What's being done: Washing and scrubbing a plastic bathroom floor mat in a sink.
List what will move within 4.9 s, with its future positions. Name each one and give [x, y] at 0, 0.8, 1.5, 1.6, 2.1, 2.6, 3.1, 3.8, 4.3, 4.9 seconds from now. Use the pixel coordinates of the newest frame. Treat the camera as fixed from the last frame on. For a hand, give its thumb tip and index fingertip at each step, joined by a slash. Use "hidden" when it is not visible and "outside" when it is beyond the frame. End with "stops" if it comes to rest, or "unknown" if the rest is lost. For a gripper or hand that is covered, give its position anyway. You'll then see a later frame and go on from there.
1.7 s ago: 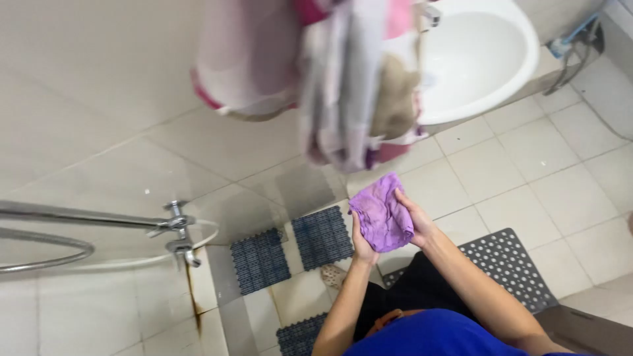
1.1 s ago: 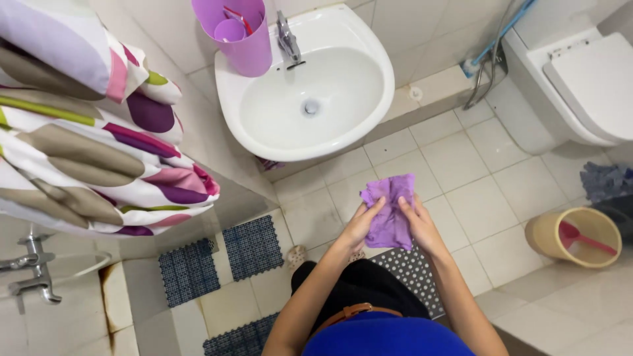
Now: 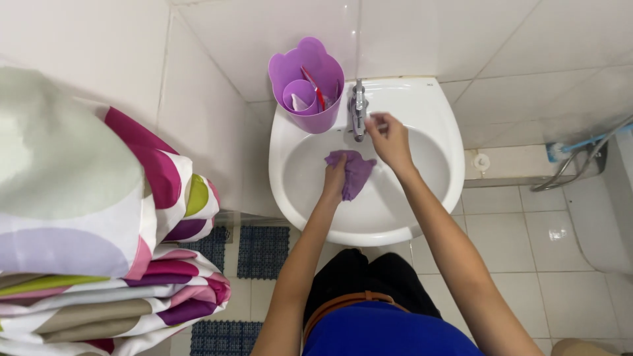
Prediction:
purple cloth: [352, 172] [362, 163] [361, 175] [360, 179] [357, 167] [361, 159] [361, 167] [355, 148] [361, 159] [365, 161]
left hand: [343, 155]/[352, 157] [360, 151]/[361, 151] [342, 142]/[361, 161] [342, 144]/[360, 159] [348, 152]/[337, 154] [351, 140]/[355, 152] [350, 141]/[355, 149] [337, 143]/[337, 142] [366, 146]/[352, 144] [366, 144]/[357, 151]
right hand: [365, 121]/[370, 116] [369, 102]/[364, 85] [379, 146]/[375, 140] [365, 153]/[363, 150] [364, 138]/[355, 138] [369, 132]/[361, 141] [361, 139]/[356, 160] [373, 126]/[359, 131] [372, 152]/[362, 151] [370, 143]/[358, 149]

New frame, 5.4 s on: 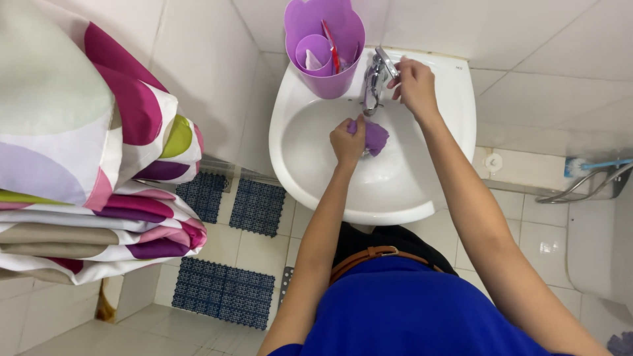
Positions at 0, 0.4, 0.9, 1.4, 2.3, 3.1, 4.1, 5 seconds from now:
purple cloth: [370, 135] [375, 137] [377, 147] [383, 142] [389, 155] [360, 164] [364, 150] [385, 147]
left hand: [361, 115]/[359, 128] [368, 117]/[360, 132] [386, 133]/[375, 141] [377, 127]/[373, 142] [384, 138]/[393, 151] [351, 162]/[344, 138] [373, 156]/[358, 139] [382, 135]/[370, 153]
right hand: [408, 57]/[395, 71] [383, 74]/[377, 79] [387, 118]/[370, 136] [387, 119]/[389, 133] [394, 131]/[398, 141] [361, 156]/[352, 140] [365, 144]/[368, 133] [394, 137]/[397, 132]

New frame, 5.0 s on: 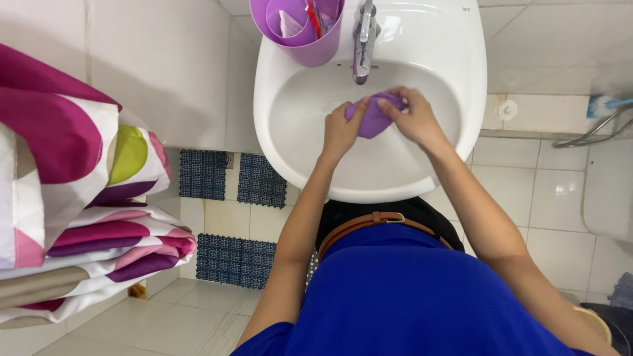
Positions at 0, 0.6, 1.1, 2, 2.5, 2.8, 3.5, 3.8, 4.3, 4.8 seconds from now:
purple cloth: [374, 115] [368, 95] [369, 96] [361, 100] [362, 102] [368, 108] [366, 112] [371, 119] [413, 30] [417, 14]
chrome faucet lever: [366, 22] [368, 10] [380, 14] [380, 14] [382, 14] [371, 15] stops
left hand: [369, 101]/[358, 122] [372, 77]/[359, 95] [361, 79]/[358, 91] [350, 78]/[351, 80] [351, 78]/[358, 85] [358, 77]/[359, 92] [369, 84]/[369, 98] [365, 88]/[372, 99] [374, 75]/[378, 75] [382, 85]/[390, 81]
right hand: [383, 103]/[386, 95] [367, 29]/outside [395, 48]/[387, 65] [370, 73]/[364, 78] [397, 31]/[385, 21] [369, 36]/[365, 34] [373, 89]/[375, 117] [377, 85]/[380, 110] outside/[429, 39] [396, 81]/[411, 65]

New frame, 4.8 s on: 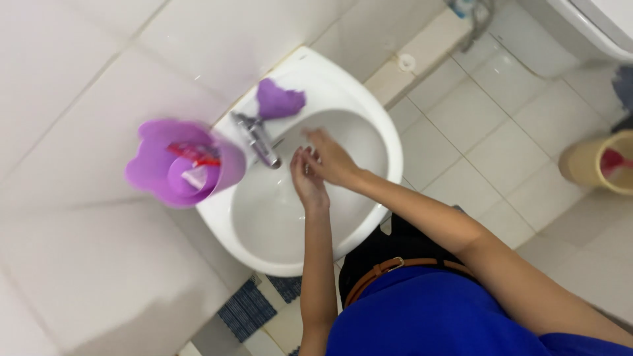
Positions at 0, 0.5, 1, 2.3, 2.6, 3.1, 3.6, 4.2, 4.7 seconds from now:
left hand: [299, 158]/[302, 149] [449, 107]/[447, 94] [541, 55]/[533, 45] outside outside outside outside outside outside
right hand: [303, 153]/[304, 133] [470, 113]/[466, 93] outside outside outside outside outside outside outside

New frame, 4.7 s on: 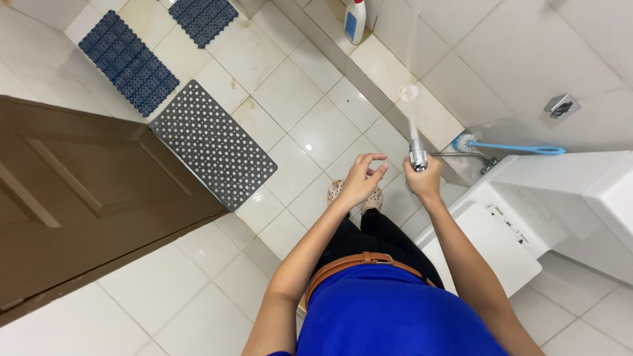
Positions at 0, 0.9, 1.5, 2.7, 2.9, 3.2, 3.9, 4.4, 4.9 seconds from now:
chrome bidet sprayer with hose: [417, 155] [411, 149] [388, 135] [433, 179] [426, 171] [438, 177] [420, 196] [402, 192] [365, 169]
left hand: [386, 167]/[384, 158] [400, 163]/[401, 155] [398, 157]/[380, 138] [449, 193]/[427, 179] [440, 185]/[421, 172] [450, 191]/[431, 179] [431, 208]/[413, 200] [412, 199]/[398, 196] [377, 179]/[362, 172]
right hand: [408, 156]/[413, 164] [398, 156]/[401, 159] [378, 145]/[382, 149] [425, 184]/[425, 187] [418, 177]/[420, 181] [425, 181]/[429, 190] [412, 203]/[415, 206] [396, 199]/[405, 205] [356, 179]/[364, 182]

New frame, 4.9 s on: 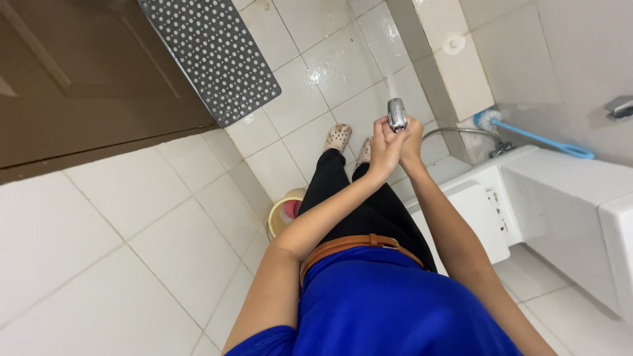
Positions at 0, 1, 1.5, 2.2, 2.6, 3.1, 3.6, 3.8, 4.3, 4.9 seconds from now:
chrome bidet sprayer with hose: [397, 115] [325, 98] [317, 61] [308, 29] [286, 33] [263, 32] [249, 16] [250, 3] [277, 21] [285, 38]
left hand: [408, 130]/[391, 117] [337, 107]/[325, 103] [330, 77]/[313, 65] [323, 55]/[305, 31] [302, 59]/[285, 35] [280, 61]/[258, 35] [267, 58]/[230, 19] [271, 47]/[231, 6] [296, 54]/[271, 24] [306, 73]/[278, 41]
right hand: [384, 123]/[390, 129] [321, 109]/[332, 114] [310, 72]/[322, 82] [297, 40]/[309, 51] [278, 44]/[293, 55] [256, 46]/[269, 52] [248, 28]/[260, 32] [245, 16]/[263, 24] [267, 34]/[286, 44] [276, 52]/[295, 59]

